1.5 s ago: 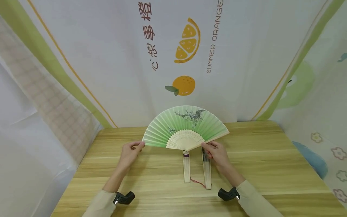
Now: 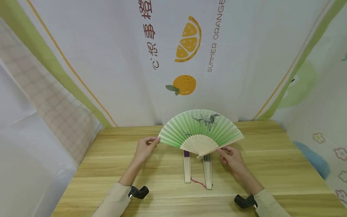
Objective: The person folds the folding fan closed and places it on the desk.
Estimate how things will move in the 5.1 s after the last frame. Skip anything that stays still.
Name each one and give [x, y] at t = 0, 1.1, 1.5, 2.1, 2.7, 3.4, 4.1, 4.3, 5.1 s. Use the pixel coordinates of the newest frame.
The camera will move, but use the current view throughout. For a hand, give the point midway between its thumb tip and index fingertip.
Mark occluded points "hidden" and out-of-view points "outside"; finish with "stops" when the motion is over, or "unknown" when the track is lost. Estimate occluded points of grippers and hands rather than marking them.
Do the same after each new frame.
green folding fan: [200, 134] [199, 135] [197, 137] [196, 140] [196, 141] [194, 142] [193, 144] [193, 145] [192, 147]
left hand: [157, 140] [156, 139] [157, 138] [159, 137] [162, 134] [164, 133] [167, 132] [168, 132] [178, 130]
right hand: [214, 150] [212, 150] [210, 150] [208, 151] [207, 151] [204, 152] [202, 153] [201, 153] [196, 154]

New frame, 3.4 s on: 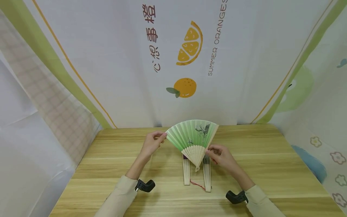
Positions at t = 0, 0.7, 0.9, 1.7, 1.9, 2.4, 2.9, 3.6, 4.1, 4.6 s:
left hand: [164, 135] [167, 134] [169, 133] [178, 132] [179, 131] [181, 133] [184, 137] stops
right hand: [203, 153] [201, 155] [200, 155] [195, 156] [195, 157] [195, 154] [197, 150] [195, 152] [193, 152] [192, 153]

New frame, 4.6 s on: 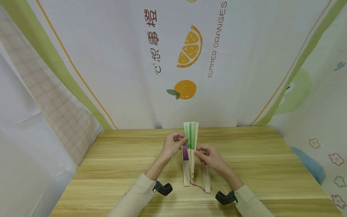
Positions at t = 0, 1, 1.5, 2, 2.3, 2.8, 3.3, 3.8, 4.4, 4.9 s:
left hand: [185, 139] [184, 143] [185, 143] [187, 144] [188, 146] [187, 147] [189, 146] [188, 146] [188, 147] [189, 150]

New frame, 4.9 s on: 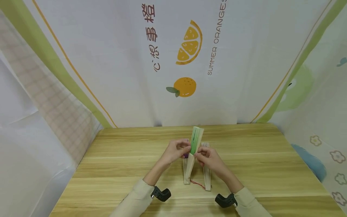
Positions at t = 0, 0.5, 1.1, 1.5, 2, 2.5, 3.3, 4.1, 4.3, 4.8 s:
green folding fan: [193, 153] [194, 151] [193, 152] [192, 152] [190, 153] [186, 154] [176, 156] [167, 160] [166, 160] [164, 162]
left hand: [189, 148] [190, 148] [189, 149] [187, 150] [185, 151] [180, 152] [170, 154] [162, 158] [161, 158] [159, 159]
right hand: [193, 157] [193, 153] [193, 155] [193, 155] [192, 156] [186, 157] [177, 158] [167, 162] [166, 163] [163, 165]

